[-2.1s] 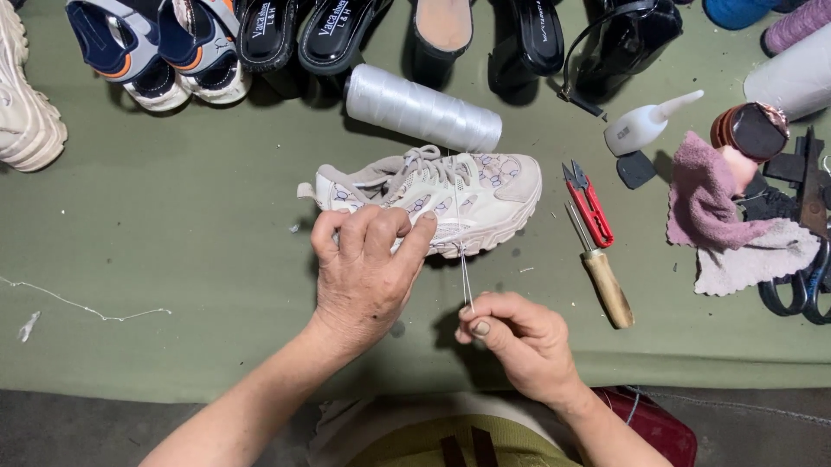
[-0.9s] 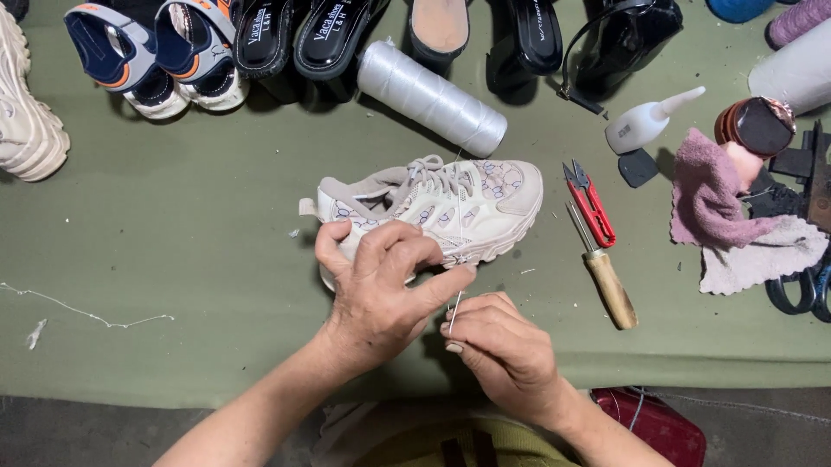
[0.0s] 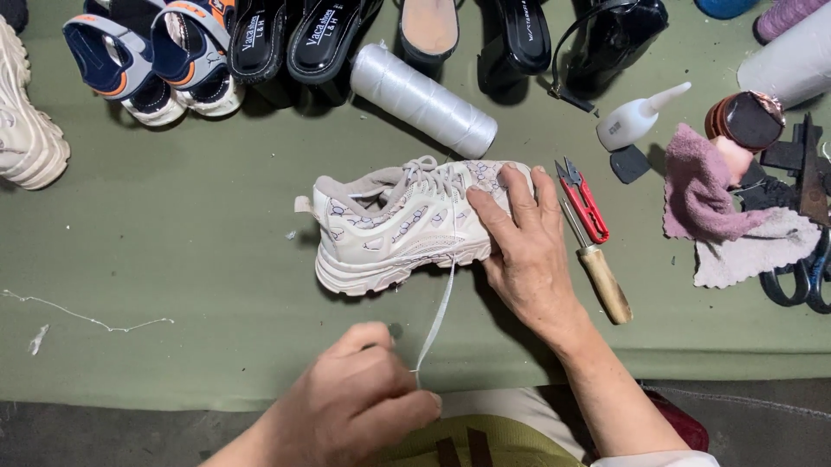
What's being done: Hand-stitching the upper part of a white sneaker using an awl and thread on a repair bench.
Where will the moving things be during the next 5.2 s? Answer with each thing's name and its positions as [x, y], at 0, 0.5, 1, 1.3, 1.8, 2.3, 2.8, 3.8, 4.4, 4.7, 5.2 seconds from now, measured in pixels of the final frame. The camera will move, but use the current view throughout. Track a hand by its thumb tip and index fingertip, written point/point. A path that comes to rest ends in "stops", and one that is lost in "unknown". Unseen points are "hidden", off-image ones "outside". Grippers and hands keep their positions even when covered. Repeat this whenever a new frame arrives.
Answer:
white patterned sneaker: [422, 226] [414, 239] [414, 229] [413, 224] [419, 215] [421, 210] [413, 209] [410, 211] [421, 218] [416, 214] [417, 211]
shiny white thread spool: [423, 102] [423, 102] [414, 96] [452, 85] [740, 24] [791, 16] [494, 107] [561, 55] [569, 58] [546, 58] [500, 61]
white stitching thread strand: [436, 322] [431, 324] [431, 324] [431, 324] [431, 324] [431, 324] [419, 297] [430, 302] [444, 306] stops
left hand: [412, 405]/[435, 401] [426, 303]/[443, 212] [446, 221]/[435, 187] [434, 191]/[430, 161] [409, 162]/[452, 138] [453, 212]/[447, 218] [444, 153]/[457, 161] [435, 253]/[420, 252] [435, 233]/[441, 258] [415, 236]/[445, 263] [409, 243]/[446, 219]
right hand: [490, 232]/[476, 193] [500, 247]/[492, 183] [443, 152]/[451, 105] [474, 164]/[496, 102] [717, 56]/[666, 28] outside [508, 214]/[474, 162] [556, 112]/[523, 79] [543, 111]/[547, 71] [518, 110]/[533, 74] [490, 131]/[511, 111]

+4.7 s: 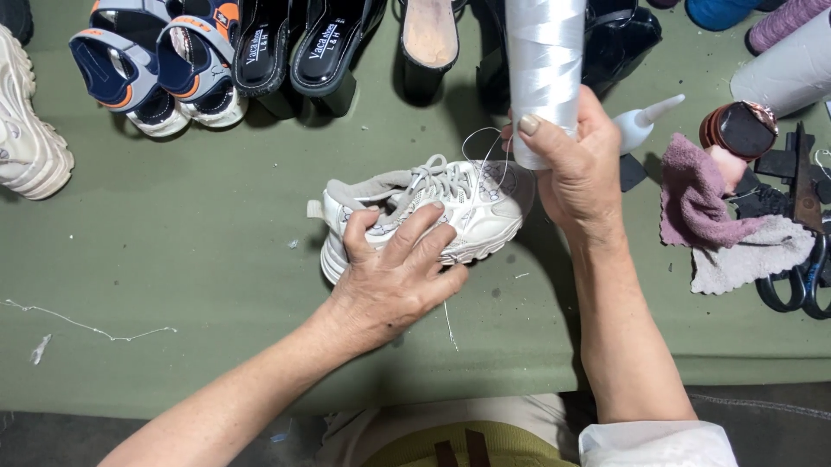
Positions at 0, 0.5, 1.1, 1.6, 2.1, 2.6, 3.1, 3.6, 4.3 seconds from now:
shiny white thread spool: [547, 73] [502, 75] [488, 101] [504, 101] [506, 134] stops
wooden-handled awl: [594, 280] [594, 280] [594, 280] [594, 280] [594, 280] [594, 280] [594, 280] [594, 280] [576, 262]
white stitching thread strand: [449, 319] [449, 319] [470, 287] [439, 296] [432, 286] [432, 285] [436, 275] [439, 272] [450, 276]
left hand: [419, 244]/[449, 271] [413, 251]/[450, 228] [451, 258]/[459, 267] [435, 258]/[437, 248] [433, 248]/[434, 238] [428, 237]/[431, 232] stops
right hand: [520, 123]/[534, 86] [492, 143]/[512, 123] [489, 162]/[503, 136] [498, 152]/[518, 136] [509, 184]/[536, 149] [467, 254]/[463, 241] [470, 267]/[466, 264] [464, 256]/[461, 250] [550, 262]/[570, 252]

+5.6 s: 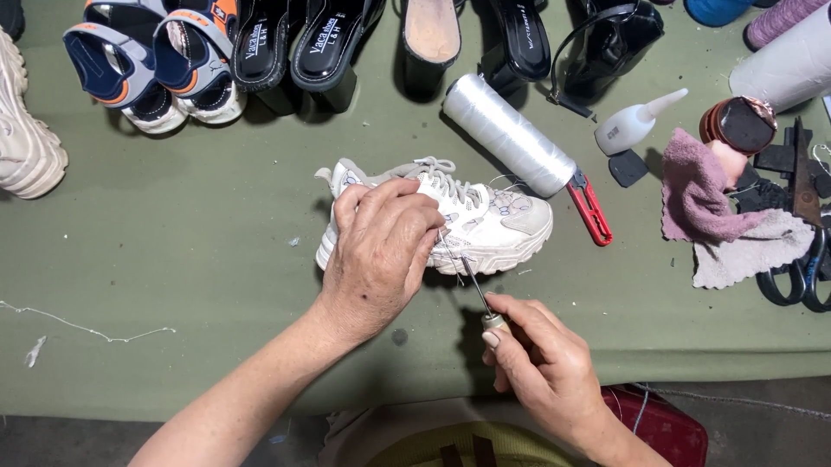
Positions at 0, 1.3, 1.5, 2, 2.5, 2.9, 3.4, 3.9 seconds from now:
wooden-handled awl: [499, 332] [499, 343] [500, 343] [504, 348] [497, 345] [500, 348] [513, 355] [499, 331]
left hand: [428, 222]/[433, 226] [433, 232]/[437, 238] [433, 234]/[438, 237] [433, 234]/[438, 237] [433, 235]/[438, 238] [435, 237]/[440, 239] [441, 241]/[446, 247] [438, 248]/[443, 251]
right hand: [492, 338]/[486, 298] [494, 337]/[474, 315] [494, 334]/[473, 313] [499, 338]/[480, 315] [494, 332]/[473, 312] [498, 334]/[478, 314] [502, 332]/[483, 315] [488, 338]/[489, 305]

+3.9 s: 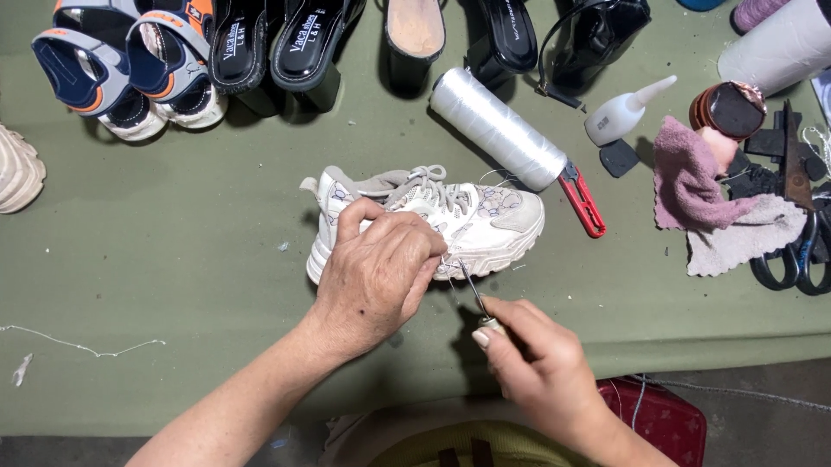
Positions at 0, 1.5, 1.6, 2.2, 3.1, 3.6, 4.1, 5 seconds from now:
white patterned sneaker: [426, 227] [420, 213] [421, 213] [420, 202] [416, 203] stops
wooden-handled awl: [493, 330] [477, 317] [485, 330] [479, 289] [462, 291] [471, 299] [479, 276] [476, 292]
left hand: [428, 248]/[433, 251] [422, 250]/[430, 261] [415, 249]/[434, 257] [416, 224]/[435, 218] [419, 233]/[432, 220] [415, 226]/[428, 218] stops
right hand: [483, 337]/[483, 303] [467, 309]/[458, 282] [471, 311]/[455, 304] [477, 296]/[472, 286] [456, 296]/[447, 296] [477, 270]/[450, 300] [463, 276]/[478, 267] [475, 256]/[454, 294]

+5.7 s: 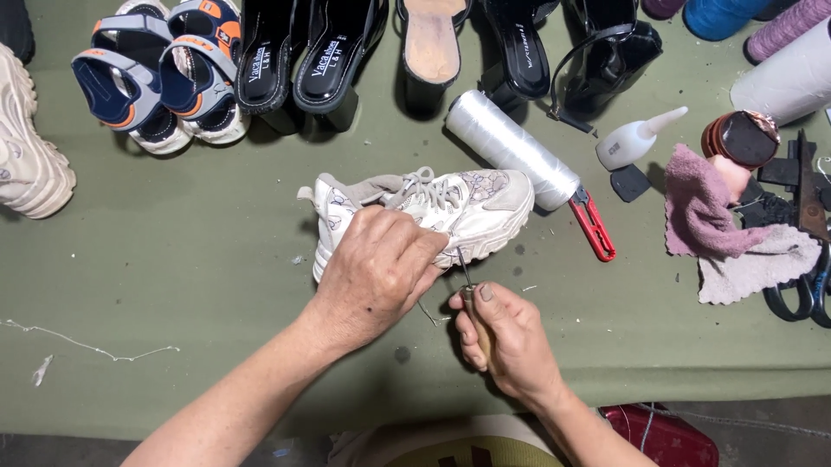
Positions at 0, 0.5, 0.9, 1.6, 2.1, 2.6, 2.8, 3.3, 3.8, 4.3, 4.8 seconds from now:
wooden-handled awl: [476, 315] [469, 297] stops
left hand: [429, 252]/[437, 243] [448, 271]/[443, 239] [449, 202]/[442, 194] [453, 193]/[443, 212] [455, 205]/[453, 202] [449, 201]/[455, 211] [436, 195]/[448, 198] [455, 195]/[464, 216] [428, 173]/[448, 193] [425, 208]/[426, 212] [416, 204]/[412, 216]
right hand: [480, 288]/[453, 305] [459, 307]/[462, 300] [457, 307]/[461, 299] [458, 307]/[462, 300] stops

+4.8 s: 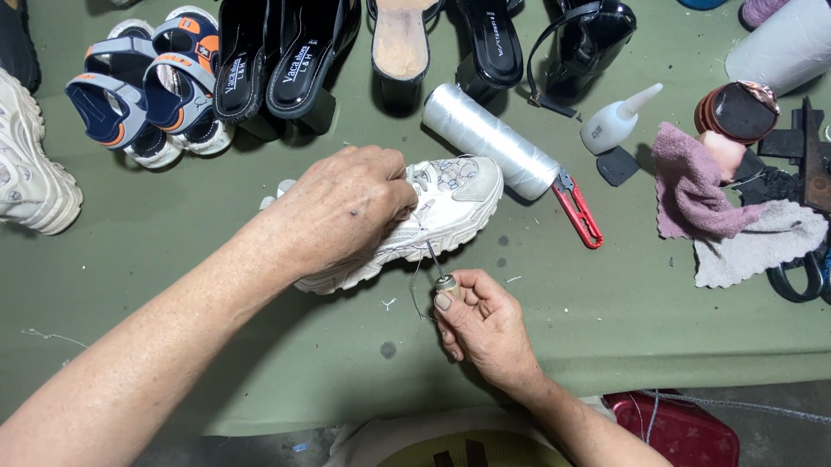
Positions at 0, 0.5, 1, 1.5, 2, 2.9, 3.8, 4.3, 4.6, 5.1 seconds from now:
left hand: [385, 201]/[382, 213] [393, 200]/[392, 213] [404, 200]/[434, 202] [404, 195]/[400, 212] [405, 223]/[382, 222] [395, 191]/[401, 204] [410, 211]/[399, 216] [394, 217]/[398, 220] [400, 205]/[406, 215] [403, 202]/[403, 213]

